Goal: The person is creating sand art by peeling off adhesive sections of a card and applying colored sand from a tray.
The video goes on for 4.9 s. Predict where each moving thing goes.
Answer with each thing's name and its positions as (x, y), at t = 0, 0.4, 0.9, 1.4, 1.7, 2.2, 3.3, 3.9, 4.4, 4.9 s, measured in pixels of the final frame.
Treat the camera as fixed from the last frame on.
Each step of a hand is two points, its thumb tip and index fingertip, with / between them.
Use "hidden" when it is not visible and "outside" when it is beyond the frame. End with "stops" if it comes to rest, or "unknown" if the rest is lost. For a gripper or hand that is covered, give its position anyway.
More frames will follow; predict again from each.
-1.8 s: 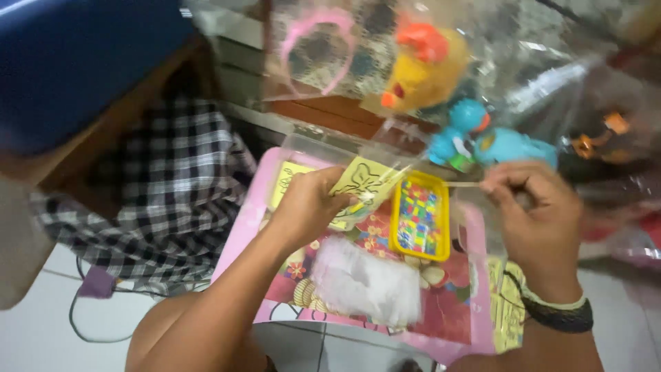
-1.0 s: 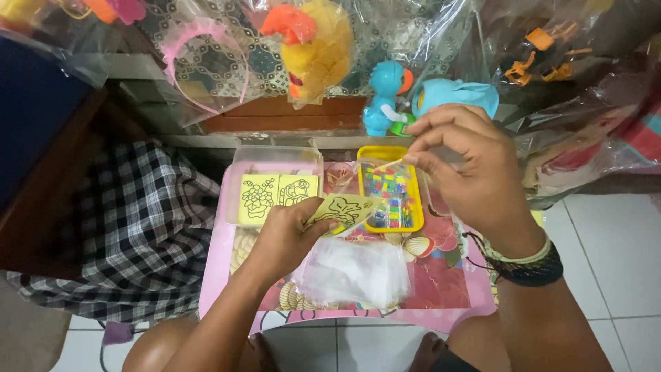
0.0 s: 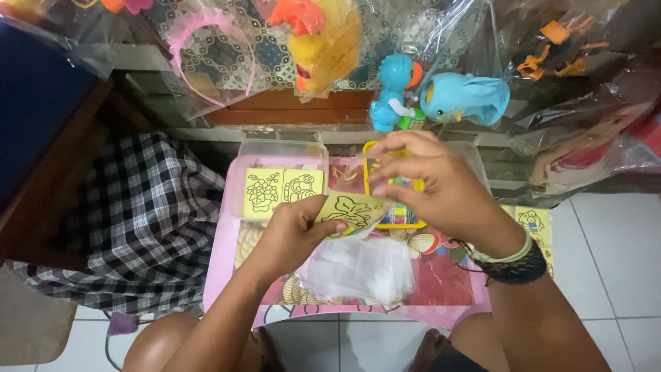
yellow fish card in clear sleeve: (351, 213) (349, 210) (343, 223) (348, 225) (337, 215) (332, 210) (406, 202) (565, 254) (496, 220) (484, 214)
left hand: (339, 227)/(341, 220) (341, 225)/(342, 216) (320, 192)/(336, 204) (336, 209)/(345, 190) (322, 199)/(326, 179) (314, 204)/(320, 185) (322, 199)/(323, 185) (217, 199)/(223, 188) unknown
right hand: (383, 192)/(375, 183) (380, 186)/(375, 175) (371, 179)/(363, 193) (379, 172)/(369, 184) (363, 190)/(373, 155) (361, 201)/(358, 187) (433, 185)/(440, 181) (589, 253)/(590, 252) (509, 211)/(510, 210) (491, 215)/(498, 207)

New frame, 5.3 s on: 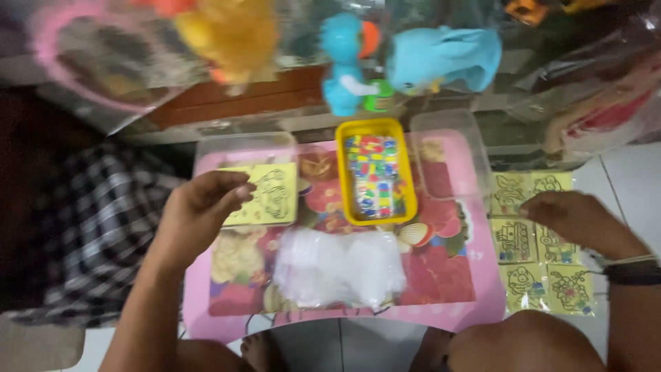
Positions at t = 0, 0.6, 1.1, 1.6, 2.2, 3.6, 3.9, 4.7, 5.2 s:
small clear plastic sleeve: hidden hidden (304, 262) (282, 243) (275, 227) (251, 230) (272, 235) (171, 195) (141, 189)
left hand: (243, 197)/(247, 186) (201, 225)/(207, 209) (194, 223)/(203, 208) (214, 226)/(221, 202) (263, 240)/(270, 226) (261, 240)/(255, 214) (280, 257)/(271, 229) (164, 200)/(169, 184) (141, 197)/(147, 192)
right hand: (527, 213)/(528, 210) (304, 246)/(305, 232) (309, 241)/(307, 236) (291, 224)/(284, 226) (294, 206)/(293, 190) (259, 288)/(254, 229) (281, 231)/(274, 227) (270, 188)/(261, 175) (257, 188)/(254, 166)

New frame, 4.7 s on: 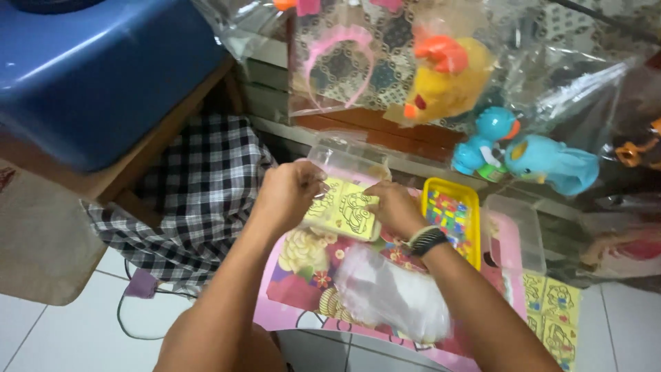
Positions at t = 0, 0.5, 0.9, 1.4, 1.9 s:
small clear plastic sleeve: (328, 188) (311, 174) (320, 173) (375, 217) (403, 248)
yellow car picture card: (356, 211) (356, 211) (361, 203) (476, 186) (446, 207)
left hand: (320, 189)/(326, 178) (306, 180)/(308, 178) (308, 182)/(307, 181) (352, 229)/(360, 222) (382, 254)/(389, 245)
right hand: (373, 209)/(368, 195) (352, 205)/(355, 185) (374, 199)/(375, 195) (491, 197)/(493, 192) (474, 217)/(473, 212)

